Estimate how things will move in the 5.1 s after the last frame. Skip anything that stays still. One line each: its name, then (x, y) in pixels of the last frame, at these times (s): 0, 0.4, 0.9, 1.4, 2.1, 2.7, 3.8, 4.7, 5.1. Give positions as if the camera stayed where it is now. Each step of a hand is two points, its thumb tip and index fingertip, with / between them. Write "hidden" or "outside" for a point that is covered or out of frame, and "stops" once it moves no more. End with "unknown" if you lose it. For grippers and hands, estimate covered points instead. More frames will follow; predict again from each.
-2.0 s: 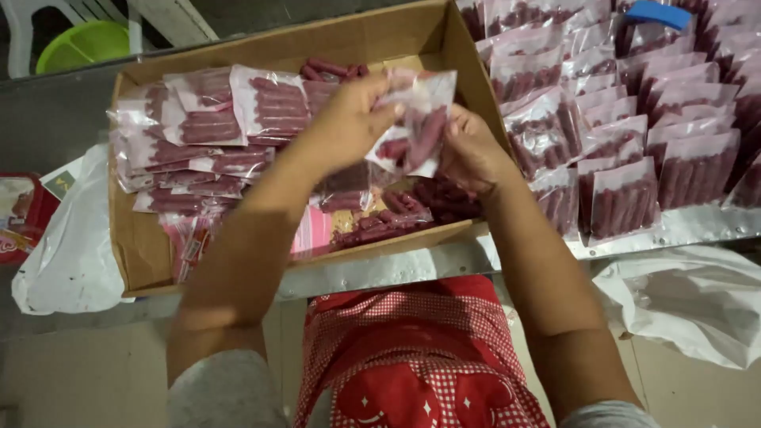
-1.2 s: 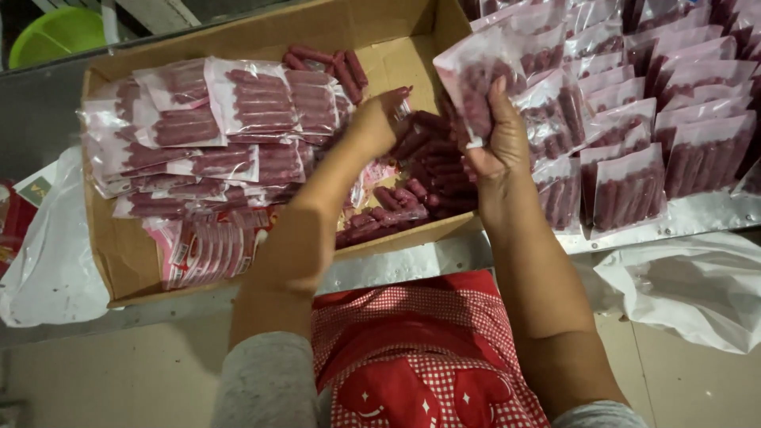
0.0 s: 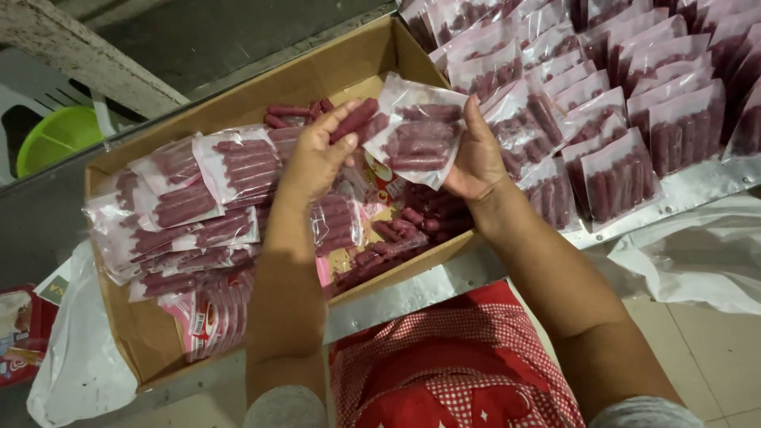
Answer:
pink and clear plastic sausage pouch: (416, 131) (415, 147) (426, 121) (418, 136) (365, 143) (188, 184) stops
pink and clear plastic sausage pouch: hidden hidden hidden hidden hidden (285, 294) (309, 261) (404, 135) (423, 121)
small bunch of red sausages: (358, 121) (395, 138) hidden hidden hidden hidden hidden hidden hidden
left hand: (355, 146)/(350, 109) (404, 157)/(403, 128) (338, 126)/(333, 117) (397, 138)/(361, 101) (348, 136)/(355, 137) (171, 189)/(139, 170) (291, 237)/(285, 235) (409, 153)/(400, 138) (406, 123)/(399, 126)
right hand: (474, 90)/(409, 100) (428, 136)/(405, 131) (437, 126)/(428, 113) (426, 115)/(425, 106) (446, 117)/(403, 129) (421, 129)/(414, 135) (365, 236)/(345, 208) (398, 139)/(405, 153) (437, 120)/(443, 113)

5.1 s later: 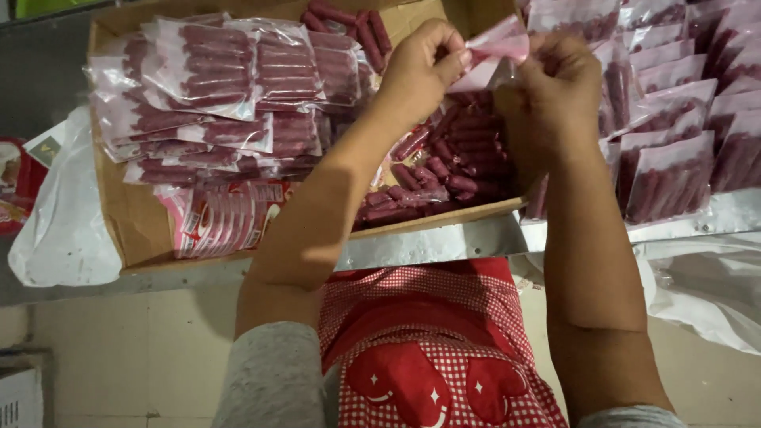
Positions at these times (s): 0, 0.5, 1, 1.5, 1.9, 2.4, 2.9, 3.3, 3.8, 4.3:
pink and clear plastic sausage pouch: (490, 57) (597, 83) (595, 91) (525, 77) (448, 98) (437, 116) (444, 124) (441, 110) (429, 112) (436, 97)
handful of red sausages: hidden (473, 160) (467, 141) (434, 114) (420, 118) (418, 113) (426, 98) hidden hidden hidden
left hand: (468, 56)/(461, 57) (481, 180)/(492, 128) (481, 172)/(499, 142) (443, 118)/(450, 95) (419, 114)/(438, 90) (427, 125)/(431, 109) (433, 122)/(431, 109) (434, 116)/(445, 96) (442, 120)/(437, 114) (413, 107)/(438, 46)
right hand: (506, 60)/(516, 53) (638, 71)/(654, 59) (627, 72)/(652, 49) (533, 51)/(522, 31) (449, 78)/(438, 61) (439, 86)/(431, 82) (452, 75)/(442, 75) (447, 78)/(434, 75) (452, 89)/(444, 51) (469, 107)/(447, 85)

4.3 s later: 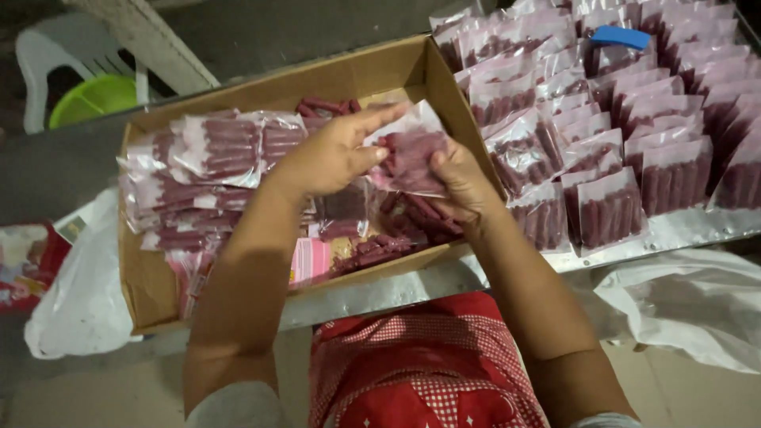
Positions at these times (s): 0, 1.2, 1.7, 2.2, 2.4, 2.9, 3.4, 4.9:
pink and clear plastic sausage pouch: (408, 152) (405, 155) (403, 154) (406, 158) (385, 168) (149, 128) (162, 165) (154, 162)
pink and clear plastic sausage pouch: hidden hidden hidden hidden hidden (293, 262) (293, 262) (343, 223)
left hand: (391, 161)/(405, 117) (386, 162)/(381, 161) (369, 134)/(349, 112) (401, 130)/(392, 138) (387, 151)/(378, 155) (82, 84)/(83, 104) (122, 172)/(89, 162) (317, 197)/(321, 188)
right hand: (433, 156)/(416, 144) (420, 139)/(410, 134) (429, 132)/(406, 133) (427, 136)/(405, 138) (448, 132)/(411, 128) (421, 148)/(419, 146) (420, 149)/(420, 147) (350, 201)/(373, 209)

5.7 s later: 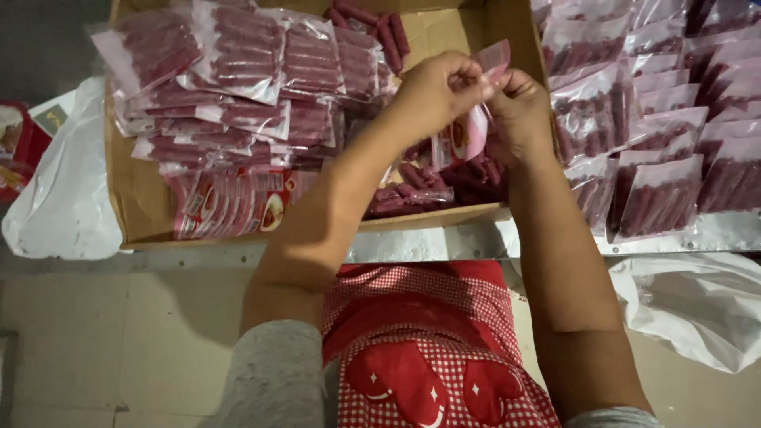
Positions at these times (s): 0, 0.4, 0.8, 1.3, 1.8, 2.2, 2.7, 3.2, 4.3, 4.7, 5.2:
pink and clear plastic sausage pouch: (470, 107) (466, 94) (463, 113) (519, 99) (627, 217) (614, 239) (582, 229) (599, 238) (619, 231) (538, 108) (439, 114)
handful of red sausages: hidden hidden hidden hidden hidden (456, 93) (471, 106) (451, 79) (460, 82) (409, 97) (400, 158)
left hand: (491, 91)/(484, 86) (457, 77)/(460, 79) (471, 86)/(469, 77) (492, 96)/(493, 68) (447, 122)/(464, 105) (470, 110)/(463, 90) (496, 141)/(493, 86) (465, 83)/(455, 63) (475, 87)/(466, 54) (430, 94)/(432, 57) (430, 147)/(438, 127)
right hand: (478, 81)/(494, 91) (495, 80)/(497, 89) (469, 92)/(475, 96) (566, 85)/(554, 72) (707, 209)/(718, 191) (686, 239)/(682, 222) (649, 219)/(647, 207) (669, 237)/(663, 224) (697, 227)/(694, 213) (588, 97)/(576, 57) (457, 82)/(451, 71)

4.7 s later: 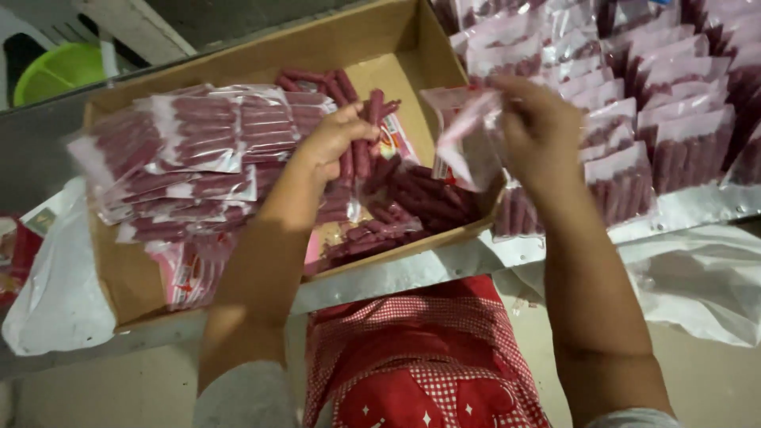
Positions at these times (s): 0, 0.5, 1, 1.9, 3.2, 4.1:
pink and clear plastic sausage pouch: (470, 133) (388, 152) (398, 160) (435, 144) (370, 140) (376, 143)
handful of red sausages: (361, 140) (359, 198) hidden hidden hidden hidden
left hand: (378, 135)/(376, 101) (382, 184)/(390, 163) (387, 158)/(385, 150) (370, 162)/(366, 119) (348, 169)/(375, 115) (358, 158)/(368, 110)
right hand: (511, 116)/(490, 84) (396, 122)/(390, 113) (393, 129)/(385, 129) (447, 113)/(440, 112) (391, 156)/(374, 130) (371, 154)/(373, 122)

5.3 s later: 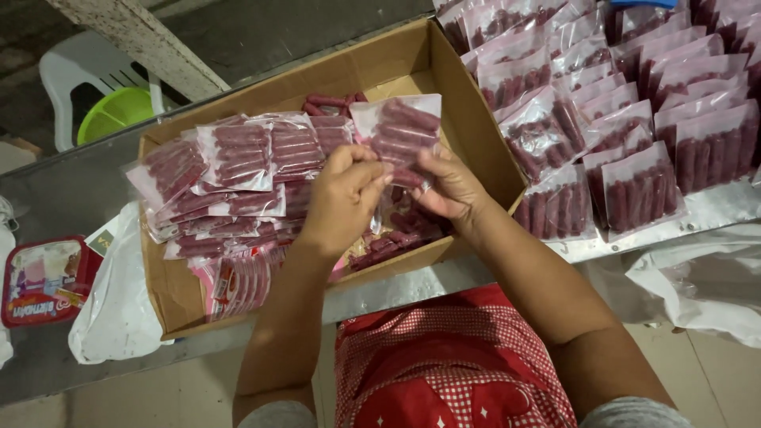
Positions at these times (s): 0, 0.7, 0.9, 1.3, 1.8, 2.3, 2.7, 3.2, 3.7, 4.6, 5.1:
pink and clear plastic sausage pouch: (398, 140) (404, 155) (399, 162) (401, 155) (396, 165) (392, 160) (394, 162) (212, 138) (174, 164) (171, 174) (171, 174)
pink and clear plastic sausage pouch: hidden hidden hidden hidden hidden hidden (288, 266) (288, 266) (288, 266) (297, 265) (306, 238)
left hand: (393, 180)/(393, 172) (388, 178)/(368, 117) (380, 185)/(376, 139) (387, 210)/(369, 171) (392, 226)/(386, 188) (357, 187)/(337, 168) (399, 141)/(373, 131) (204, 121)/(202, 113) (185, 174)/(191, 177) (288, 247)/(294, 245) (300, 219)/(296, 215)
right hand: (411, 147)/(399, 127) (415, 134)/(409, 126) (422, 128)/(393, 127) (427, 124)/(395, 119) (428, 128)/(395, 136) (415, 134)/(388, 134) (418, 141)/(394, 134) (424, 130)/(410, 132) (416, 135)/(415, 133) (416, 139)/(415, 135) (340, 234)/(322, 198)

